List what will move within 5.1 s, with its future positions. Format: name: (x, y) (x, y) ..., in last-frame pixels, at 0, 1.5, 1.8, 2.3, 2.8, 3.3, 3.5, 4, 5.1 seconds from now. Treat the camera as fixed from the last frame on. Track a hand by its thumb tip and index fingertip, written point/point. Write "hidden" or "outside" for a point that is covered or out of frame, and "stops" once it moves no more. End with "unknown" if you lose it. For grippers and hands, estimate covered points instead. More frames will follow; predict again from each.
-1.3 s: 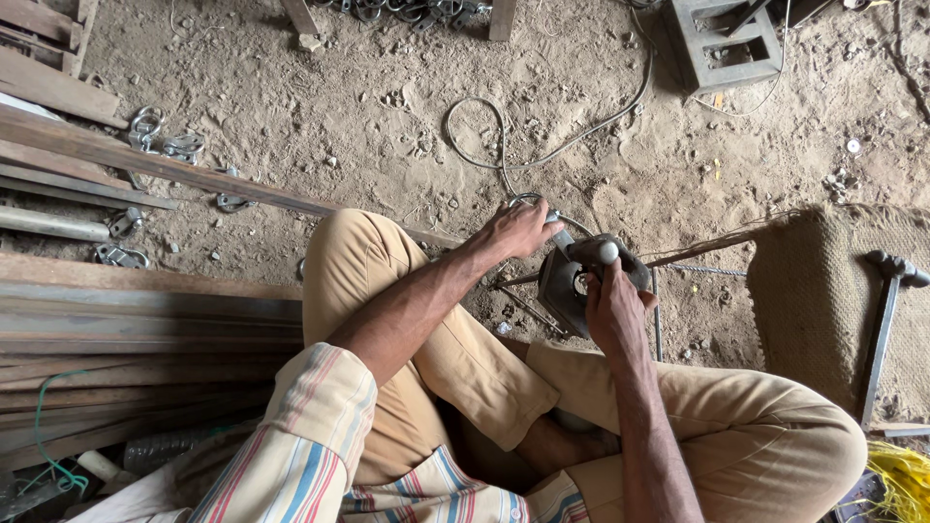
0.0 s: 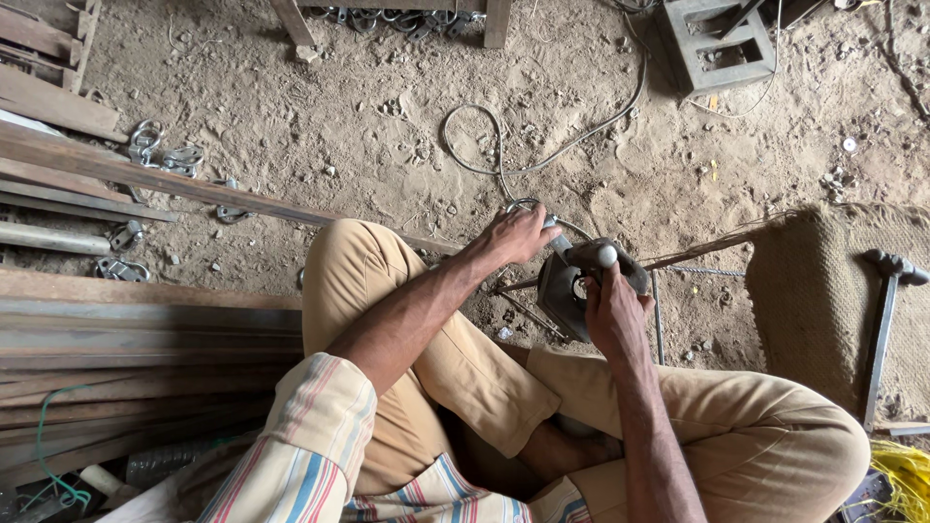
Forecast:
left hand: (555, 228)/(537, 202) (557, 229)/(539, 211) (556, 228)/(536, 209) (554, 229)/(535, 203) (556, 230)/(536, 206) (556, 229)/(536, 203) (556, 230)/(537, 204) (555, 229)/(536, 214) (554, 232)/(534, 225)
right hand: (592, 282)/(608, 256) (572, 269)/(592, 257) (572, 271)/(593, 256) (571, 274)/(588, 263) (572, 274)/(584, 260) stops

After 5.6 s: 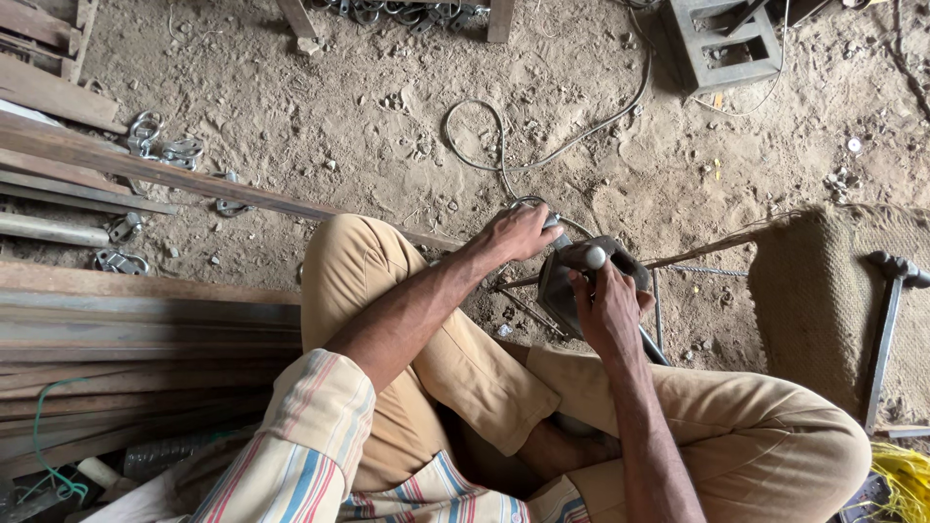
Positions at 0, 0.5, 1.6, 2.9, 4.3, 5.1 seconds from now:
right hand: (573, 273)/(585, 261) (562, 283)/(586, 258) (582, 277)/(592, 255) (580, 277)/(591, 260) (574, 277)/(595, 257) (583, 261)/(603, 239)

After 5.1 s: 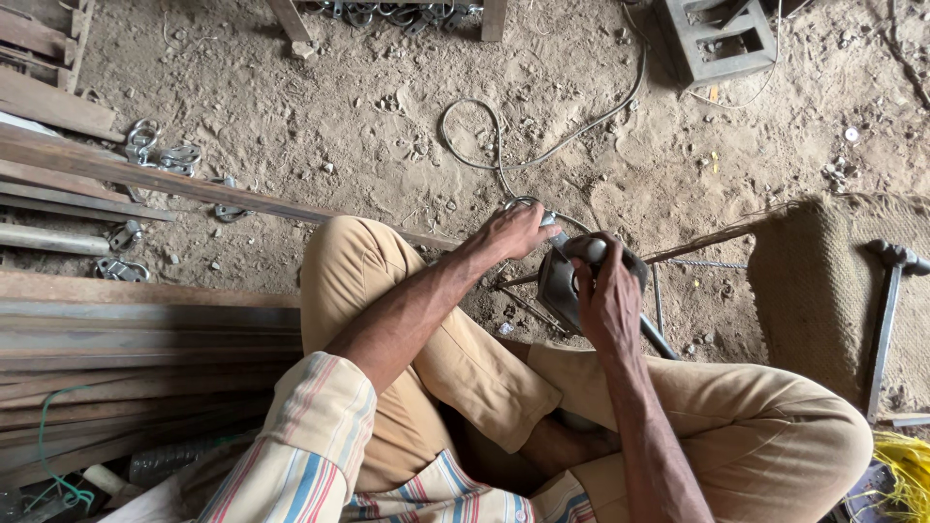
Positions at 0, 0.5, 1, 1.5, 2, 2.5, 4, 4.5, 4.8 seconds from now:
ball-peen hammer with metal handle: (589, 250) (583, 248) (550, 239) (561, 241) (595, 396) (558, 229) (584, 248) stops
metal pulley bracket with ring: (554, 228) (551, 226) (511, 219) (514, 222) (511, 250) (520, 212) (547, 224) stops
left hand: (555, 226)/(533, 222) (552, 220)/(544, 213) (511, 206)/(497, 207) (514, 208)/(497, 217) (506, 237)/(493, 235) (521, 196)/(516, 195) (547, 210)/(534, 206) stops
right hand: (577, 256)/(597, 234) (574, 263)/(612, 235) (546, 255)/(568, 234) (547, 255)/(582, 233) (606, 405)/(633, 410) (565, 253)/(577, 228) (576, 266)/(614, 235) (576, 264)/(600, 233) (575, 265)/(598, 237)

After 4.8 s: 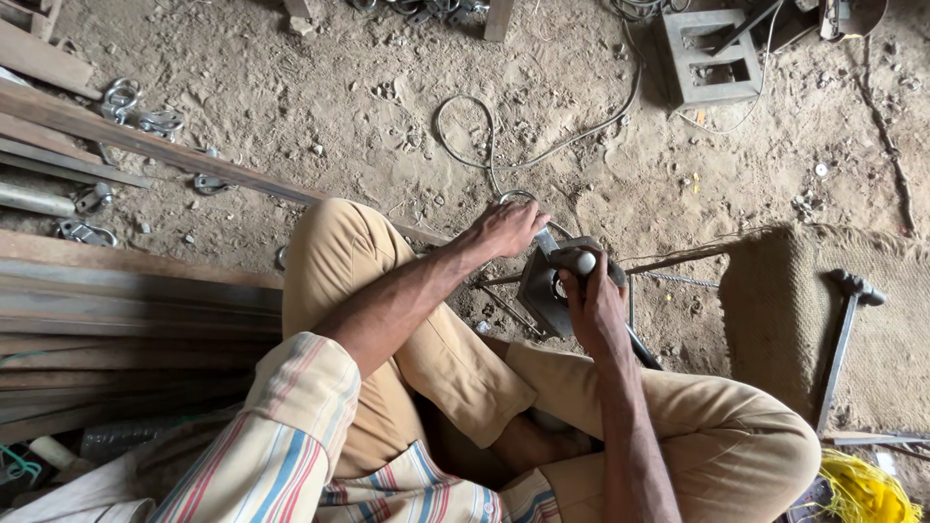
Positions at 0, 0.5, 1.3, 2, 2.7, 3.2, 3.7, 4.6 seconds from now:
right hand: (566, 274)/(590, 249) (564, 272)/(585, 245) (566, 271)/(592, 248) (565, 270)/(588, 249) (582, 261)/(606, 242) (567, 272)/(603, 249) (569, 271)/(609, 248) (568, 268)/(590, 251)

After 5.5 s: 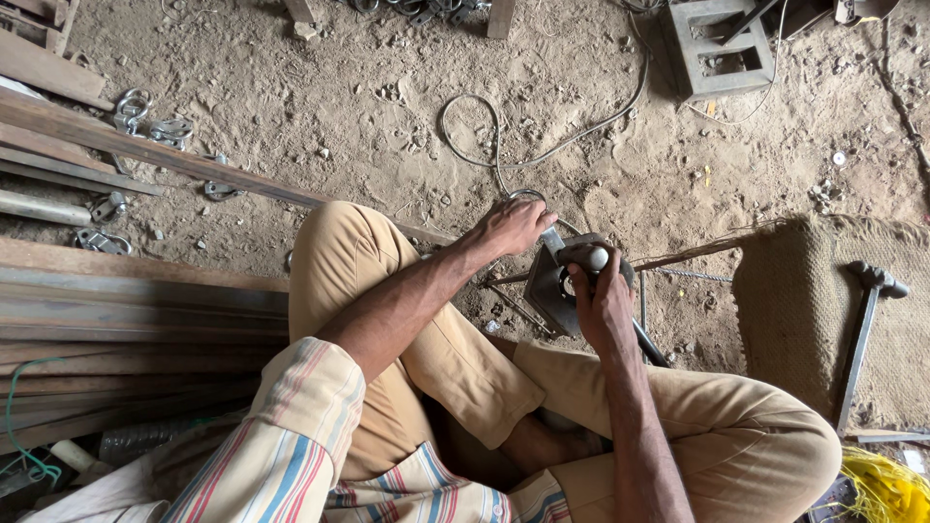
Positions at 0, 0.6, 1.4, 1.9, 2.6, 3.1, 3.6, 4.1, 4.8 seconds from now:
left hand: (551, 216)/(533, 223) (550, 216)/(533, 223) (552, 217)/(537, 215) (552, 216)/(534, 219) (553, 231)/(534, 219) (564, 229)/(548, 206) (561, 233)/(548, 211) (562, 236)/(547, 209) (554, 238)/(544, 214)
right hand: (573, 265)/(592, 245) (575, 267)/(600, 246) (575, 268)/(599, 247) (575, 266)/(599, 248) (577, 265)/(597, 246) (591, 264)/(613, 250) (590, 261)/(612, 249) (576, 274)/(615, 254) (579, 267)/(608, 251)

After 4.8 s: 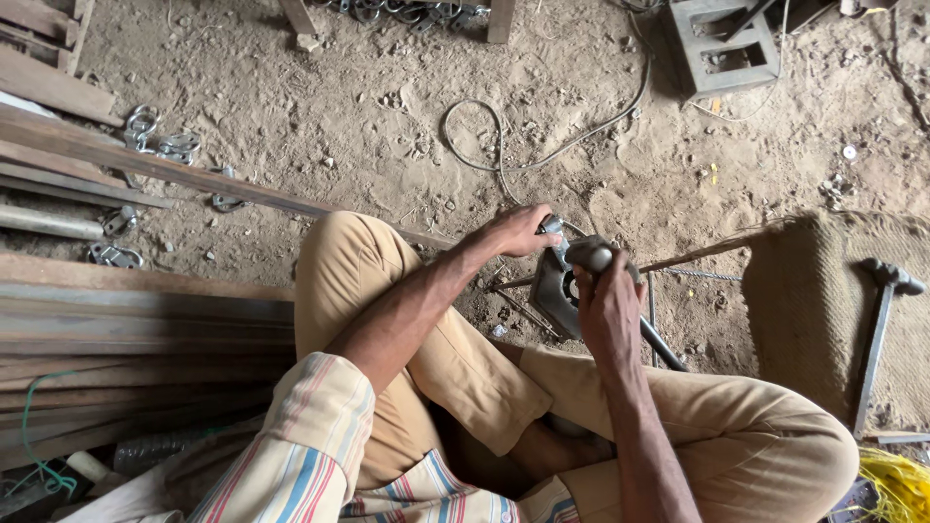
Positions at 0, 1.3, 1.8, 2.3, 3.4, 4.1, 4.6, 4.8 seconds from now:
ball-peen hammer with metal handle: (591, 257) (593, 256) (588, 257) (581, 255) (659, 241) (637, 237) (632, 243) (672, 235)
metal pulley bracket with ring: (555, 235) (555, 239) (555, 232) (550, 233) (560, 238) (573, 238) (583, 251) (579, 255)
left hand: (556, 240)/(545, 216) (558, 239)/(542, 233) (556, 227)/(541, 234) (555, 232)/(542, 233) (549, 219)/(530, 239) (565, 223)/(556, 230) (583, 246)/(556, 238) (585, 282)/(562, 232)
right hand: (582, 268)/(610, 251) (582, 270)/(605, 250) (578, 273)/(617, 248) (570, 268)/(607, 243) (650, 246)/(681, 243) (623, 247)/(657, 231) (623, 251)/(662, 236) (633, 241)/(683, 230)

